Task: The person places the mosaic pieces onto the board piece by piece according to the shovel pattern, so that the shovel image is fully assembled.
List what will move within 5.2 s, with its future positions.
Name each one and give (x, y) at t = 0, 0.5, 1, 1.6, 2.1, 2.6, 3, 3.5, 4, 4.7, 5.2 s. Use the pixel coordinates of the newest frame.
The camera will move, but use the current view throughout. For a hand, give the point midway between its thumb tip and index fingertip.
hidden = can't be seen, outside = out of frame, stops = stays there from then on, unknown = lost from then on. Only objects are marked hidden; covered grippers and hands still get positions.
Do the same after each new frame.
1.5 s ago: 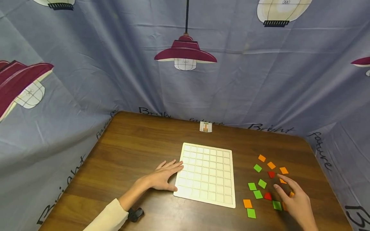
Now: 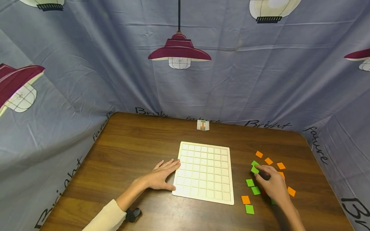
green square mosaic tile: (255, 170) (228, 157) (216, 151) (212, 150) stops
green square mosaic tile: (255, 164) (255, 164) (255, 164) (255, 164) (255, 164) (255, 164) (255, 164) (255, 164) (255, 164) (255, 164) (250, 158)
right hand: (259, 171) (232, 157) (220, 151) (215, 150) (214, 150) (213, 150) (214, 150) (232, 148) (257, 158) (259, 164) (254, 159)

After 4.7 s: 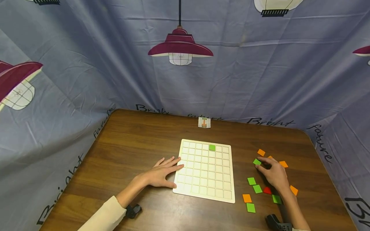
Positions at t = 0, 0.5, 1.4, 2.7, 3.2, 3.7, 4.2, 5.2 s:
green square mosaic tile: (257, 162) (252, 157) (213, 147) (205, 146) stops
right hand: (261, 163) (256, 157) (217, 147) (208, 147) (208, 147) (224, 148) (249, 162) (261, 189)

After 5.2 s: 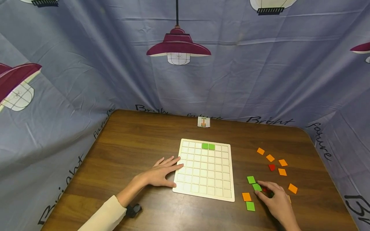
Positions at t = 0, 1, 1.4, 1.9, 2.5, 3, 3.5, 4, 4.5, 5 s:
green square mosaic tile: (257, 187) (259, 186) (247, 175) (222, 156) (201, 146) stops
right hand: (260, 188) (262, 186) (251, 175) (225, 157) (204, 146) (201, 146) (201, 147) (202, 144) (223, 143) (253, 145)

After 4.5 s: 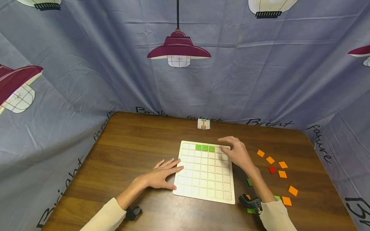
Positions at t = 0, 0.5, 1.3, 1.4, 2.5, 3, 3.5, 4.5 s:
orange square mosaic tile: (261, 153) (261, 153) (261, 153) (261, 153) (234, 148) (216, 150) (207, 154) (205, 154)
right hand: (223, 144) (253, 147) (268, 153) (267, 154) (239, 148) (220, 151) (211, 154) (207, 155)

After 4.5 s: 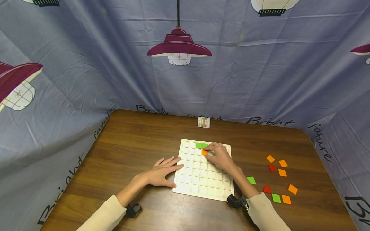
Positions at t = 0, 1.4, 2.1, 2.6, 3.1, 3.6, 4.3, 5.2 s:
orange square mosaic tile: (271, 158) hidden (270, 158) (270, 158) (262, 157) (238, 158) (209, 159) (205, 159)
right hand: (207, 154) (257, 151) (274, 158) (275, 159) (266, 156) (242, 158) (212, 159) (206, 160)

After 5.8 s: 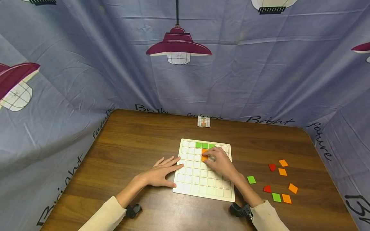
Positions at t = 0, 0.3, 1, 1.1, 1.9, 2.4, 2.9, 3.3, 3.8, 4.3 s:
orange square mosaic tile: (283, 163) (283, 163) (283, 163) (283, 163) (283, 163) (285, 164) (287, 161) (265, 155) (232, 156) (213, 161)
right hand: (207, 159) (217, 156) (263, 153) (270, 153) (288, 162) (290, 163) (291, 162) (269, 155) (235, 157) (215, 162)

